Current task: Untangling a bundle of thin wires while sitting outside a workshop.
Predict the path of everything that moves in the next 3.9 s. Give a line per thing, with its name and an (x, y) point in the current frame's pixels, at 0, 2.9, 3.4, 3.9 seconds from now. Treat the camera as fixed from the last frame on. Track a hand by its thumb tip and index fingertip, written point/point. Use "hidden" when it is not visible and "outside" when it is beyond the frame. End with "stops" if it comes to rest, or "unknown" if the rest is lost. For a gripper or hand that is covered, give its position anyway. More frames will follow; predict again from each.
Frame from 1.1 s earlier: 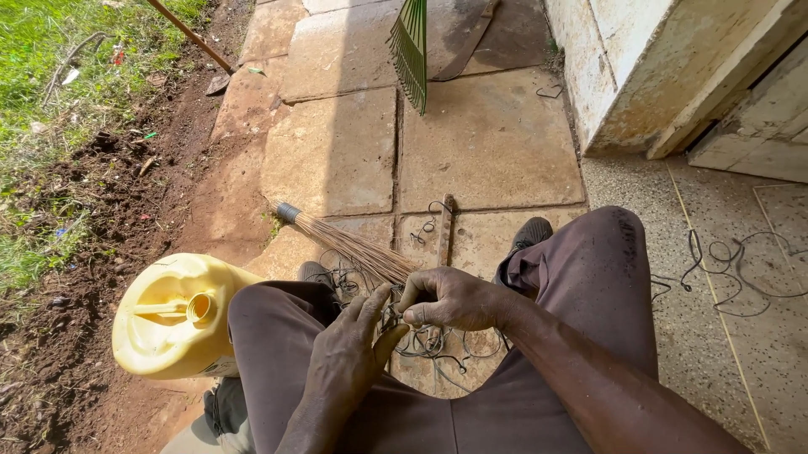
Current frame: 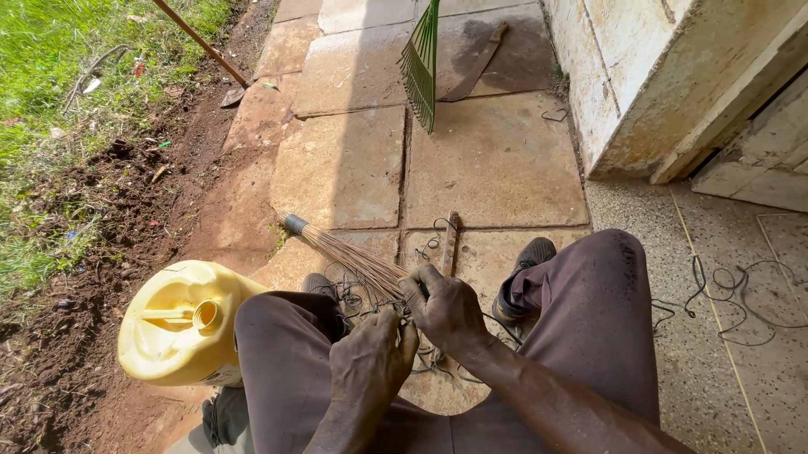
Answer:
tangled black wire: (407, 320) hidden hidden (368, 299)

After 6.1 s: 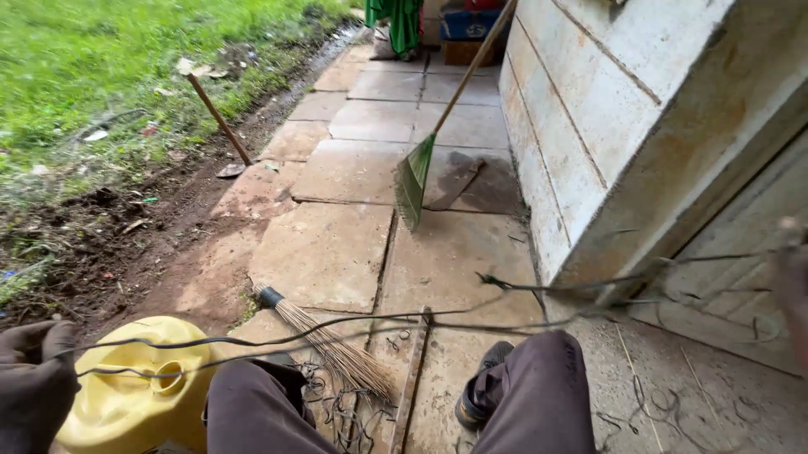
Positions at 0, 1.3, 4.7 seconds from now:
tangled black wire: (303, 333) (434, 325) hidden
left hand: (81, 327)/(82, 328) (397, 372)/(396, 366) (329, 293)/(353, 294)

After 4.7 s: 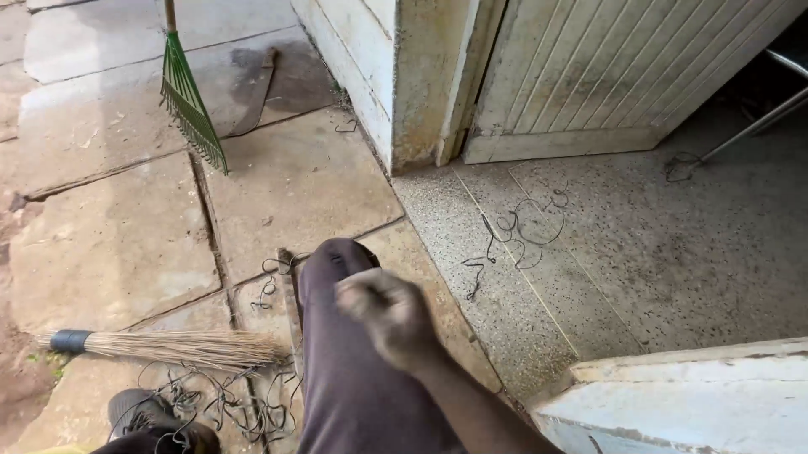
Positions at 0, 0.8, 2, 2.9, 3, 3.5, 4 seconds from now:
tangled black wire: hidden (293, 316) outside outside stops
long thin dark wire: (518, 233) (518, 233) (300, 210) (214, 361) (212, 368) (204, 400) (201, 395)
left hand: (19, 373)/(84, 341) (356, 319)/(340, 274) (271, 357)/(274, 315) (225, 380)/(237, 360) (220, 381)/(235, 360) (197, 379)/(206, 388) (224, 411)/(224, 372)
right hand: (346, 295)/(339, 293) (471, 300)/(477, 317) (293, 230)/(295, 187) (244, 380)/(263, 383) (241, 386)/(246, 384) (240, 395)/(229, 377) (219, 362)/(206, 347)

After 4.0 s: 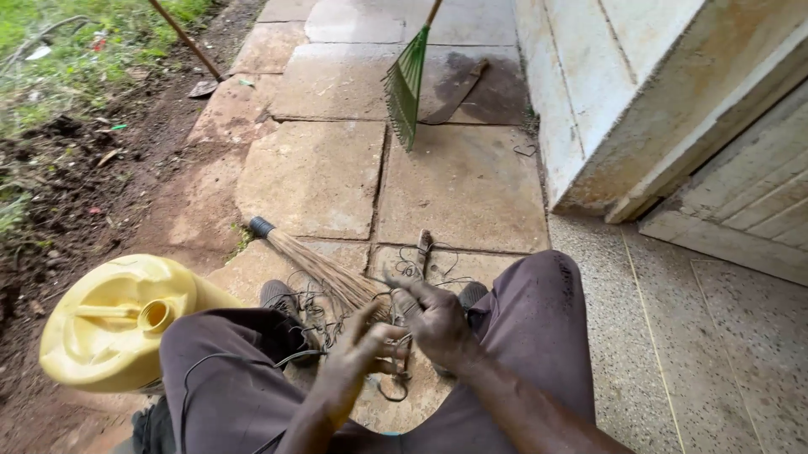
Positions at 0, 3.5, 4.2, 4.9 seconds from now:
tangled black wire: (215, 361) (210, 338) (201, 343) (274, 326)
long thin dark wire: (398, 309) (518, 255) (428, 250) (425, 269)
left hand: (388, 332)/(388, 303) (396, 274)/(390, 281) (404, 286)/(406, 304) (376, 275)/(409, 271)
right hand: (396, 293)/(387, 277) (800, 285)/(778, 277) (432, 324)/(423, 276) (425, 312)/(415, 303)

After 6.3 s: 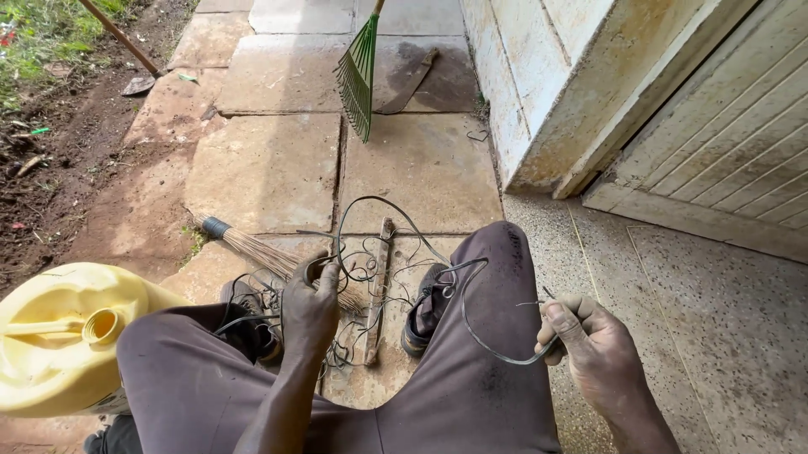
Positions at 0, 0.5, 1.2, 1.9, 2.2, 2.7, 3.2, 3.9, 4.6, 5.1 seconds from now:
long thin dark wire: (442, 265) (426, 240) (398, 272) (374, 255) (403, 273) (391, 265) (387, 287) (430, 290) (419, 307) (396, 292)
left hand: (331, 266)/(327, 252) (331, 257)/(340, 267) (379, 281)/(389, 272) (384, 281)/(398, 290) (404, 302)/(396, 299) (365, 296)/(354, 293) (380, 293)/(390, 283) (387, 294)/(393, 305) (388, 292)/(383, 295) (367, 299)/(359, 295)
right hand: (550, 309)/(539, 318) (536, 293)/(528, 309) (450, 292)/(434, 311) (398, 315)/(399, 314) (414, 295)/(408, 303) (387, 322)/(388, 299) (391, 305)/(390, 313) (445, 303)/(472, 317) (424, 289)/(430, 325) (411, 298)/(427, 336)

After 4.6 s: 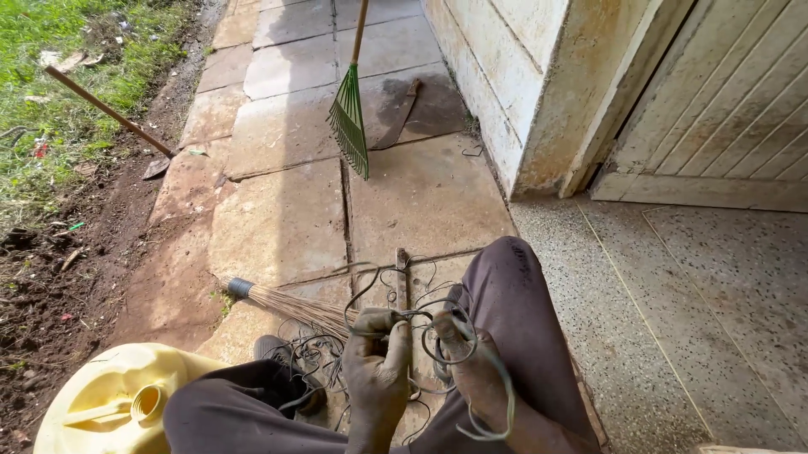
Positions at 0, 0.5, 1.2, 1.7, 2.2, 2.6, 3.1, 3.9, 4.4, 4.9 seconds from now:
long thin dark wire: (436, 334) (414, 322) (437, 304) (507, 296) (494, 297) (478, 317) (461, 305) (454, 316) stops
left hand: (403, 325)/(398, 329) (388, 334)/(380, 331) (356, 324)/(349, 317) (376, 338)/(368, 336) (415, 337)/(423, 334) (370, 329)/(386, 329) (423, 358)/(432, 357) (359, 321)/(396, 315) (377, 334)/(374, 318) (361, 339)/(353, 298)
right hand: (438, 316)/(451, 350) (428, 327)/(451, 362) (510, 284)/(548, 286) (636, 224)/(663, 236) (417, 356)/(400, 310) (407, 376)/(398, 355) (446, 276)/(450, 298) (410, 333)/(394, 325) (398, 364)/(382, 335) (401, 352)/(386, 348)

